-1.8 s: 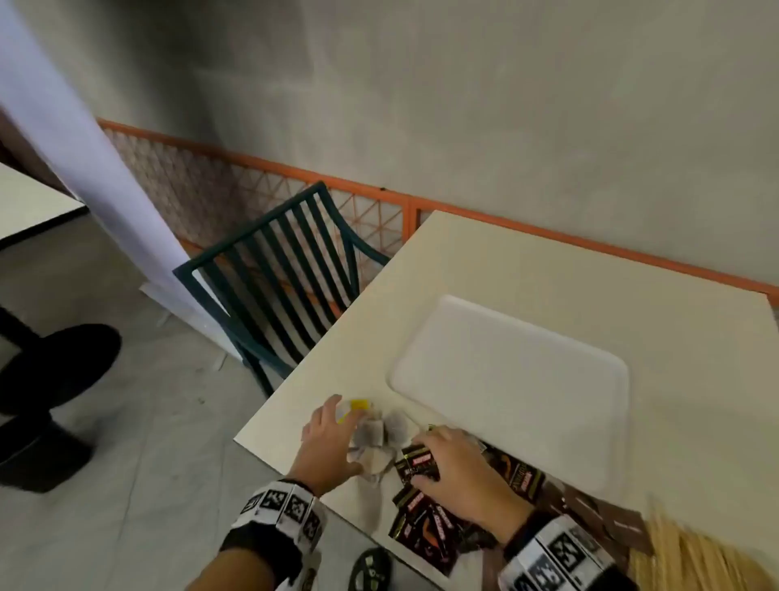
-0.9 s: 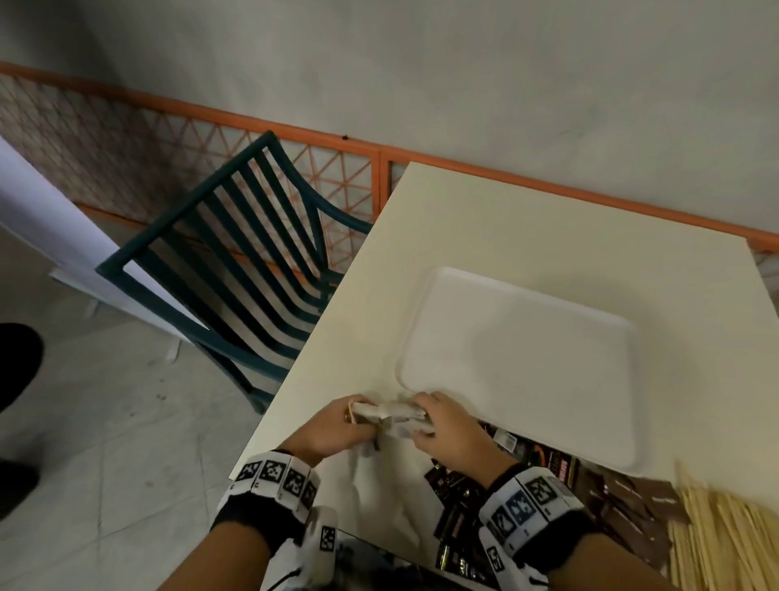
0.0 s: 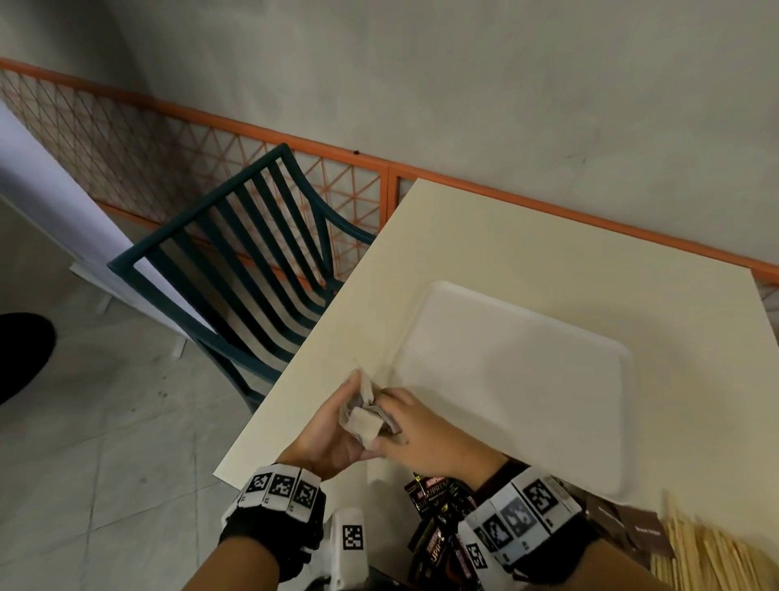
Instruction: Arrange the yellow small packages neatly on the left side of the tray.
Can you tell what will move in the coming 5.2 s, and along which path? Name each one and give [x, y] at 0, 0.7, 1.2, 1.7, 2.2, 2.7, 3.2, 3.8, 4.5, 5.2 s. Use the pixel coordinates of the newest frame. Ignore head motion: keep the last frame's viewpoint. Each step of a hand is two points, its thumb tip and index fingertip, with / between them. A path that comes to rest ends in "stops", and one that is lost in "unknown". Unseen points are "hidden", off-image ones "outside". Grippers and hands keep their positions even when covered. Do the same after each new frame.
bunch of yellow-tagged tea bags: [366, 416] [329, 412] [341, 398] [357, 365] [373, 353] [386, 346] [399, 350] stops
tea bag with yellow tag: [382, 439] [379, 439] [427, 358] [420, 344] [443, 298] [441, 290] stops
tea bag with yellow tag: hidden hidden hidden hidden hidden hidden [409, 323] [454, 314] [463, 296] [462, 291]
left hand: [361, 373]/[400, 409] [338, 399]/[346, 398] [349, 388]/[358, 383] [363, 351]/[372, 351] [379, 343]/[386, 337] [393, 335]/[401, 331] [404, 328]/[416, 325] [396, 341]/[405, 339] [398, 342]/[405, 338] [403, 330]/[411, 330]
right hand: [367, 436]/[354, 395] [375, 443]/[385, 418] [432, 373]/[436, 360] [457, 375]/[420, 348] [451, 327]/[437, 302] [445, 322]/[434, 293] [406, 327]/[409, 330] [469, 343]/[451, 326] [469, 327]/[456, 308] [419, 352]/[413, 341]

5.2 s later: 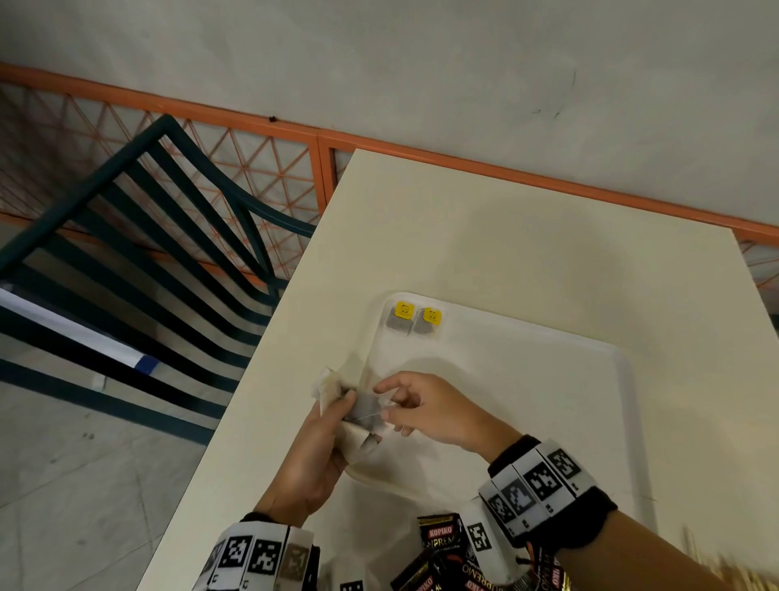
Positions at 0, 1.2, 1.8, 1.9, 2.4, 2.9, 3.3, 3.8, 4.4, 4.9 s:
bunch of yellow-tagged tea bags: [349, 417] [337, 416] [353, 415] [358, 421] [360, 436] [355, 426] [339, 421] [340, 419] [340, 421] [347, 418]
tea bag with yellow tag: [369, 408] [391, 358] stops
tea bag with yellow tag: hidden hidden hidden hidden [386, 379] [387, 382] [426, 395] [428, 388] [425, 368] [417, 356]
left hand: [356, 391]/[367, 380] [341, 394]/[350, 383] [354, 404]/[371, 395] [364, 405]/[379, 399] [365, 411]/[378, 410] [370, 408]/[376, 396] [345, 403]/[355, 396] [345, 402]/[353, 399] [343, 406]/[352, 399] [348, 409]/[360, 397]
right hand: [381, 413]/[372, 394] [421, 389]/[386, 366] [366, 379]/[356, 358] [354, 397]/[346, 364] [399, 366]/[391, 352] [402, 373]/[397, 371] [429, 404]/[418, 393] [441, 389]/[424, 392] [444, 398]/[413, 366] [426, 387]/[405, 356]

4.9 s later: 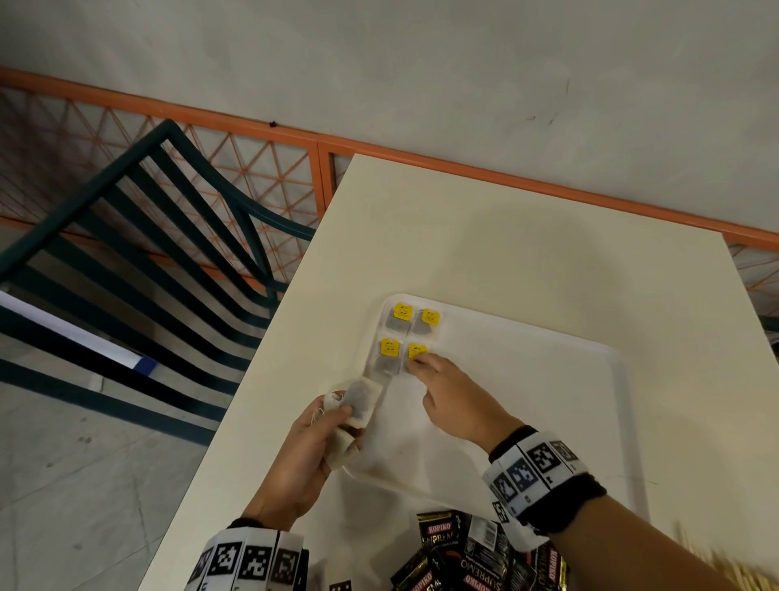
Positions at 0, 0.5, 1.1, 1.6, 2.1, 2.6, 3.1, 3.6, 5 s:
bunch of yellow-tagged tea bags: [348, 416] [345, 427] [309, 437] [296, 439] [307, 440] [326, 439] [351, 452] [356, 457] [341, 465]
tea bag with yellow tag: hidden [379, 391] [424, 373] [380, 448] [378, 398] stops
tea bag with yellow tag: hidden hidden hidden hidden hidden hidden hidden [384, 444] [406, 405]
left hand: [349, 407]/[360, 396] [354, 403]/[362, 401] [316, 411]/[323, 402] [301, 416]/[312, 405] [313, 416]/[321, 405] [335, 425]/[343, 411] [357, 412]/[373, 426] [370, 434]/[373, 430] [361, 447]/[367, 434]
right hand: [425, 386]/[404, 356] [386, 389]/[388, 383] [435, 379]/[431, 374] [405, 448]/[382, 448] [416, 439]/[379, 423] [366, 418]/[360, 396] [378, 440]/[376, 433] [387, 443]/[395, 434] [377, 443]/[391, 434]

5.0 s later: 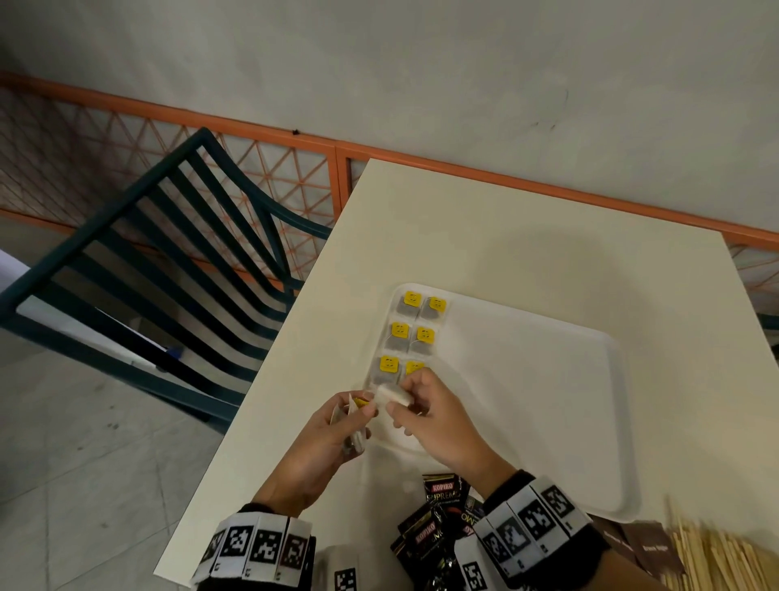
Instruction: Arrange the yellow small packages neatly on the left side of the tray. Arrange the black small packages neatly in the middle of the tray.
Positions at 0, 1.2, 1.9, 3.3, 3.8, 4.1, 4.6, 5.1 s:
bunch of yellow-tagged tea bags: [355, 422] [352, 450] [319, 448] hidden hidden hidden hidden hidden
tea bag with yellow tag: [393, 397] [382, 435] [377, 413] [373, 406] stops
tea bag with yellow tag: hidden hidden hidden [347, 454] [365, 449] [385, 435] [372, 433] [390, 419]
left hand: [373, 405]/[378, 398] [375, 433]/[376, 436] [320, 409]/[340, 415] [360, 443]/[351, 405] [352, 398]/[378, 423] [371, 405]/[389, 424] [387, 446]/[380, 431] [338, 450]/[343, 452]
right hand: [387, 405]/[399, 395] [394, 418]/[381, 418] [378, 418]/[380, 413] [407, 415]/[423, 416] [361, 456]/[353, 422] [378, 426]/[387, 423] [376, 435]/[382, 418] [390, 420]/[401, 419]

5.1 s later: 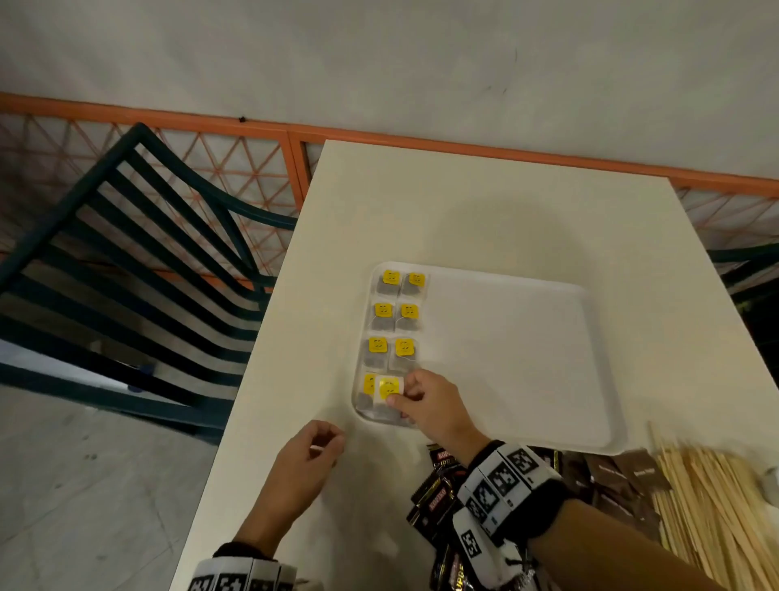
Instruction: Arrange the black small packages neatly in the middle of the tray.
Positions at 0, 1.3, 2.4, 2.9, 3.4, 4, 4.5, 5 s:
bunch of black coffee sachets: [444, 506] [477, 523] [528, 483] [601, 469] [600, 459] [484, 436] [506, 403] [555, 384]
left hand: [341, 435]/[346, 436] [443, 503]/[437, 506] [495, 493]/[447, 421] outside/[511, 582] [491, 530]/[506, 503] [437, 397]/[447, 388] [461, 348]/[497, 356] [545, 367]/[551, 339]
right hand: [388, 398]/[399, 394] [503, 536]/[478, 472] [542, 455]/[528, 434] [618, 453]/[593, 432] [617, 443]/[596, 422] [503, 417]/[499, 378] [507, 393]/[497, 368] [544, 380]/[538, 334]

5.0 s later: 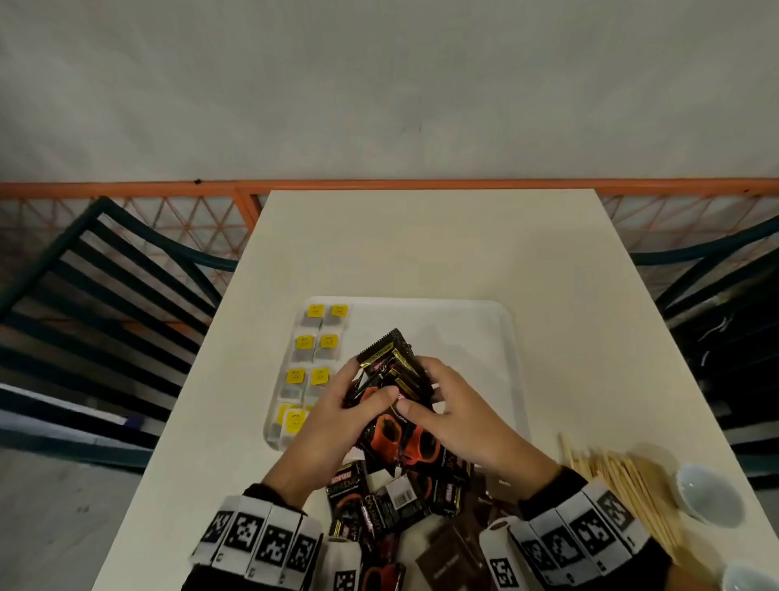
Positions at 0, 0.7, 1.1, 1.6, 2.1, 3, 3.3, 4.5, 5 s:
bunch of black coffee sachets: [396, 400] [268, 380] [267, 373] [256, 373] [257, 372] [282, 341] [280, 345] [288, 344] [276, 348]
black coffee sachet: hidden [382, 352] [371, 356] [381, 342] [356, 305] [343, 294] stops
black coffee sachet: hidden hidden hidden hidden hidden [287, 338] [319, 324] [377, 293] [372, 294]
black coffee sachet: hidden hidden hidden hidden hidden hidden [290, 345] [295, 346] [308, 349]
left hand: [393, 385]/[393, 358] [262, 371]/[265, 353] [260, 364]/[260, 345] [249, 361]/[250, 344] [250, 361]/[247, 345] [279, 332]/[279, 317] [272, 337]/[275, 319] [281, 330]/[284, 320] [276, 342]/[278, 324]
right hand: [396, 397]/[400, 354] [385, 322]/[388, 315] [376, 376]/[381, 328] [374, 345]/[386, 334] [367, 299]/[379, 297] [307, 355]/[318, 349] [342, 340]/[335, 335] [373, 307]/[374, 310] [317, 342]/[322, 337]

